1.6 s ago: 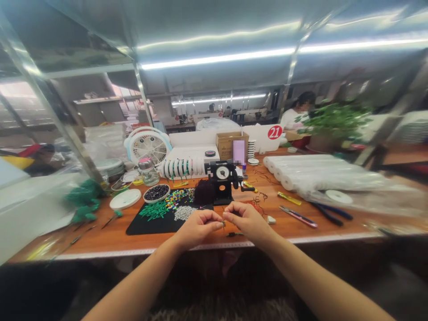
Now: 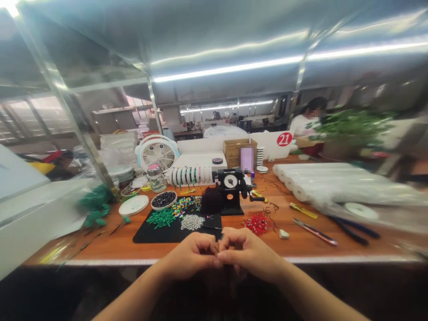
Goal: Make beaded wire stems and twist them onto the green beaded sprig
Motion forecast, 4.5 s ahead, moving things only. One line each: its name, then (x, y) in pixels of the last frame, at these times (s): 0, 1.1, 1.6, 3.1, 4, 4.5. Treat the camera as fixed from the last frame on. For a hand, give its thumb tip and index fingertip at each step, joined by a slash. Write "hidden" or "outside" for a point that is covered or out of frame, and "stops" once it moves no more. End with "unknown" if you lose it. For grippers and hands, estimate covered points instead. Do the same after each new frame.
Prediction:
dark cord sprig with green beads: (218, 256) (217, 266) (222, 254) (221, 265) (221, 269) (222, 268)
left hand: (225, 263)/(217, 264) (219, 270)/(217, 275) (220, 257)/(221, 269) (219, 259)/(218, 271) (221, 263)/(218, 270) (221, 271)/(223, 272)
right hand: (219, 256)/(226, 258) (221, 271)/(217, 272) (223, 256)/(226, 273) (226, 265)/(226, 284) (224, 269)/(228, 289) (225, 266)/(229, 285)

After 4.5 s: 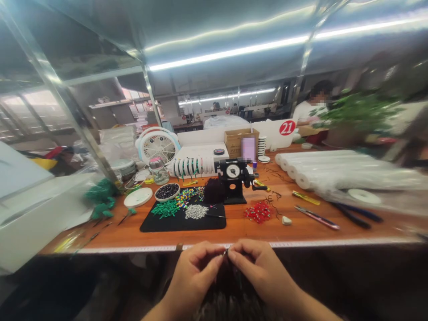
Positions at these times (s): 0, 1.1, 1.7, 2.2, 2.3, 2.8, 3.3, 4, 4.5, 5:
dark cord sprig with green beads: (226, 254) (228, 262) (228, 261) (228, 263) (227, 264) (227, 262) (228, 260) stops
left hand: (225, 257)/(227, 257) (228, 259)/(223, 267) (229, 255)/(223, 267) (226, 260)/(221, 267) (227, 260)/(221, 267) (227, 253)/(221, 269) (225, 256)/(223, 274) (226, 253)/(223, 272) (225, 258)/(227, 273) (225, 254)/(224, 270)
right hand: (229, 252)/(233, 269) (230, 260)/(235, 277) (230, 261)/(235, 277) (231, 263)/(233, 276) (231, 263)/(233, 277) (231, 263)/(232, 279) (234, 263)/(235, 276) (236, 262)/(233, 270) (232, 262)/(228, 269) (234, 263)/(232, 265)

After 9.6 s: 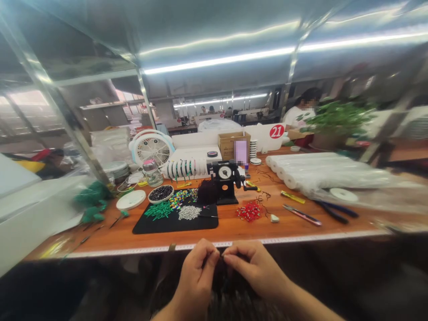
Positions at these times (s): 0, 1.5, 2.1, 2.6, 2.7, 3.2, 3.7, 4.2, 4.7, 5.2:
dark cord sprig with green beads: (221, 255) (220, 252) (218, 257) (218, 263) (218, 263) (221, 261) stops
left hand: (218, 252)/(216, 267) (215, 252)/(217, 265) (218, 254)/(213, 268) (218, 259)/(210, 271) (219, 260)/(210, 273) (221, 258)/(214, 273) (217, 261)/(217, 277) (218, 256)/(216, 273) stops
right hand: (224, 257)/(226, 271) (223, 255)/(222, 264) (227, 265)/(222, 266) (227, 265)/(221, 273) (226, 266)/(222, 275) (224, 265)/(221, 273) (226, 264)/(227, 273) stops

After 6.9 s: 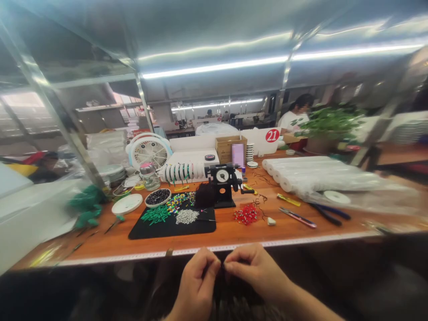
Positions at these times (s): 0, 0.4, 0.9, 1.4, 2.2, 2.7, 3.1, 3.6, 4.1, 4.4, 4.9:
dark cord sprig with green beads: (223, 264) (222, 266) (223, 271) (221, 268) (222, 282) (229, 283) (225, 279) (227, 267) (235, 252) (235, 253) (231, 259)
thin metal needle: (207, 220) (207, 220) (207, 220) (207, 220) (207, 220) (207, 220) (207, 220) (207, 220) (212, 220) (229, 259) (224, 265)
left hand: (218, 261)/(216, 278) (219, 261)/(217, 278) (215, 270)/(218, 283) (215, 270)/(218, 283) (222, 272)/(215, 289) (223, 277)/(222, 291) (223, 273)/(218, 287) (222, 259)/(221, 277) (209, 222)/(213, 226) (226, 267)/(229, 252) (223, 276)/(230, 255)
right hand: (225, 266)/(226, 277) (226, 268)/(225, 275) (227, 272)/(227, 281) (225, 270)/(224, 279) (235, 281)/(233, 264) (230, 292)/(240, 294) (225, 288)/(230, 282) (233, 269)/(234, 279) (238, 252)/(240, 262) (240, 255)/(240, 265) (236, 263)/(235, 272)

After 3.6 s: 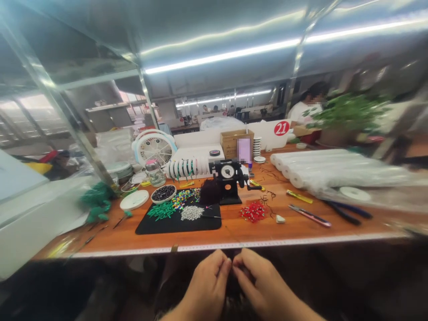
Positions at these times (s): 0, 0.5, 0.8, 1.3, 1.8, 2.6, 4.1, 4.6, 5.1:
dark cord sprig with green beads: (232, 263) (240, 248) (239, 249) (236, 255) (228, 268) (229, 276) hidden (218, 238) (224, 252)
thin metal needle: (212, 217) (216, 215) (233, 256) (228, 262) (225, 265) (227, 275) hidden hidden hidden
dark blue-handled pliers: (345, 210) (345, 210) (345, 210) (345, 210) (345, 210) (345, 210) (329, 197) (300, 250) hidden
left hand: (226, 255)/(225, 272) (213, 217)/(217, 221) (230, 263)/(234, 247) (227, 272)/(235, 251) (227, 268)/(231, 256) (228, 268)/(224, 272) unknown
right hand: (238, 265)/(239, 275) (243, 248)/(245, 258) (245, 252)/(245, 262) (241, 259)/(239, 269) (238, 272)/(233, 281) (228, 280)/(238, 287) (330, 202)/(334, 203) (307, 248)/(314, 266) unknown

